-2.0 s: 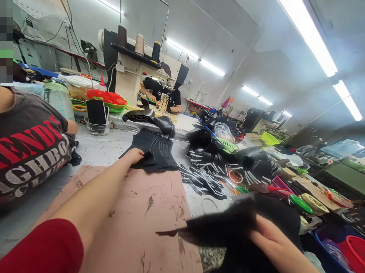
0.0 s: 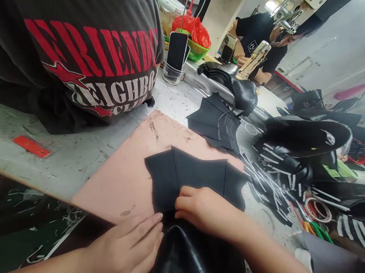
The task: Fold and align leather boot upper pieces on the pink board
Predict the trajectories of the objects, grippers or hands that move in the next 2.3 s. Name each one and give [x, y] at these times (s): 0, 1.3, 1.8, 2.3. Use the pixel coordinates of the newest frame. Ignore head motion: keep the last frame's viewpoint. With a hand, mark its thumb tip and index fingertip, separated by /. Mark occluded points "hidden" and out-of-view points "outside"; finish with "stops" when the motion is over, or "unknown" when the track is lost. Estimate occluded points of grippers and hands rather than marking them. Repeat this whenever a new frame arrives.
glossy black leather side piece: [188, 250] [207, 224] [206, 214] [209, 222]
right hand: [176, 215]/[183, 216] [210, 196]/[217, 202] [210, 199]/[214, 202] [212, 198]/[219, 202]

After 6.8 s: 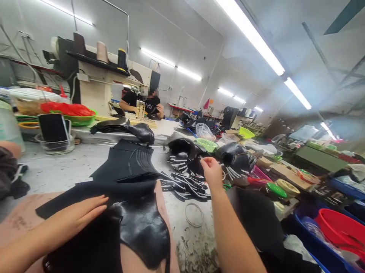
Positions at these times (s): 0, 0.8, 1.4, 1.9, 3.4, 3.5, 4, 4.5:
glossy black leather side piece: [88, 244] [88, 244] [88, 244] [88, 244] [88, 244] [88, 244] [88, 244] outside
right hand: [200, 160]/[199, 162] outside outside outside outside outside outside [120, 248]/[95, 253]

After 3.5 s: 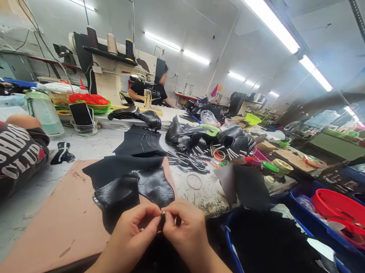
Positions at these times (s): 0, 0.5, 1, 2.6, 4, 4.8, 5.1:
glossy black leather side piece: [116, 197] [116, 197] [121, 204] hidden [148, 221] [148, 216] [149, 216]
U-shaped black leather toe piece: [157, 254] [100, 224] [44, 238] [58, 257] [103, 238] [105, 230] [103, 228]
left hand: [163, 214]/[163, 223] [102, 191]/[97, 191] [81, 171]/[83, 172] outside/[128, 247] [117, 253]/[133, 235] [119, 248]/[134, 233] [114, 241]/[132, 233]
right hand: [169, 213]/[160, 219] [199, 221]/[200, 236] [140, 189]/[125, 189] [199, 268]/[202, 269] [143, 212]/[146, 203] [143, 200]/[148, 196] [144, 199]/[148, 196]

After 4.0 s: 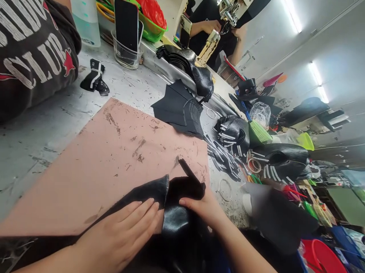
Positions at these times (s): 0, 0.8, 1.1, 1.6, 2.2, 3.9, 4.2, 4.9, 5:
matte black fabric panel: [173, 130] [173, 130] [173, 130] [173, 130] [173, 130] [173, 130] [173, 130] [214, 151] [213, 144]
glossy black leather side piece: [182, 212] [182, 204] [182, 203] [182, 201] [183, 200] [180, 145] [180, 145] [171, 138] [172, 139]
glossy black leather side piece: [210, 176] [210, 176] [210, 176] [210, 176] [210, 176] [210, 176] [201, 181] [187, 188] [192, 192]
U-shaped black leather toe piece: [128, 206] [131, 198] [131, 198] [156, 198] [159, 202] [115, 181] [106, 161] [101, 180] [95, 176]
left hand: [145, 237]/[162, 219] [149, 233]/[164, 219] [150, 230]/[162, 219] [142, 246]/[158, 213] [157, 203]/[154, 199] [124, 149]/[142, 132] [145, 191]/[156, 171] [140, 212]/[155, 203] [135, 214]/[149, 208]
right hand: [179, 200]/[180, 187] [181, 185]/[180, 177] [181, 183]/[180, 177] [181, 183]/[179, 175] [182, 184]/[179, 176] [268, 187]/[267, 156] unknown

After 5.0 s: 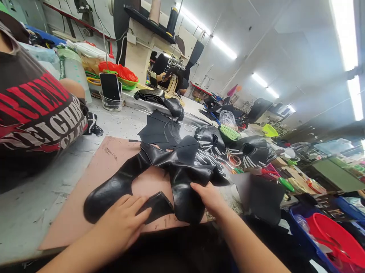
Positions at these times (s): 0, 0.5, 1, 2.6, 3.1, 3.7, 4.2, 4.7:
matte black fabric panel: [187, 152] [188, 152] [190, 160] hidden hidden [188, 164] [189, 168] [189, 169]
glossy black leather side piece: [158, 155] [158, 158] [159, 160] [164, 165] [164, 166] [166, 165] stops
glossy black leather side piece: [187, 196] [179, 198] [174, 199] hidden hidden [177, 210] stops
U-shaped black leather toe piece: [107, 195] [106, 200] [107, 201] [116, 192] stops
left hand: [141, 218]/[151, 212] [148, 217]/[159, 212] [154, 217]/[162, 213] [155, 225]/[162, 214] [152, 225]/[163, 213] [155, 231]/[160, 220] [163, 227]/[168, 211] [154, 266]/[171, 222]
right hand: [187, 184]/[185, 180] [178, 193]/[178, 184] [173, 190]/[171, 185] unknown

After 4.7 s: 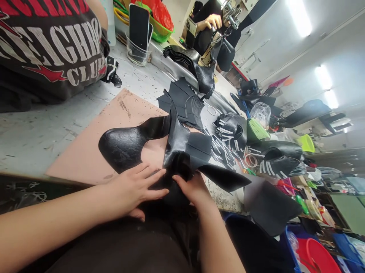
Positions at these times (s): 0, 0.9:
matte black fabric panel: [201, 150] [205, 161]
glossy black leather side piece: [178, 139] [182, 150]
glossy black leather side piece: [176, 186] [187, 198]
left hand: [142, 221]/[167, 192] [148, 190]/[168, 175]
right hand: [174, 175]/[179, 168] [209, 192]/[196, 179]

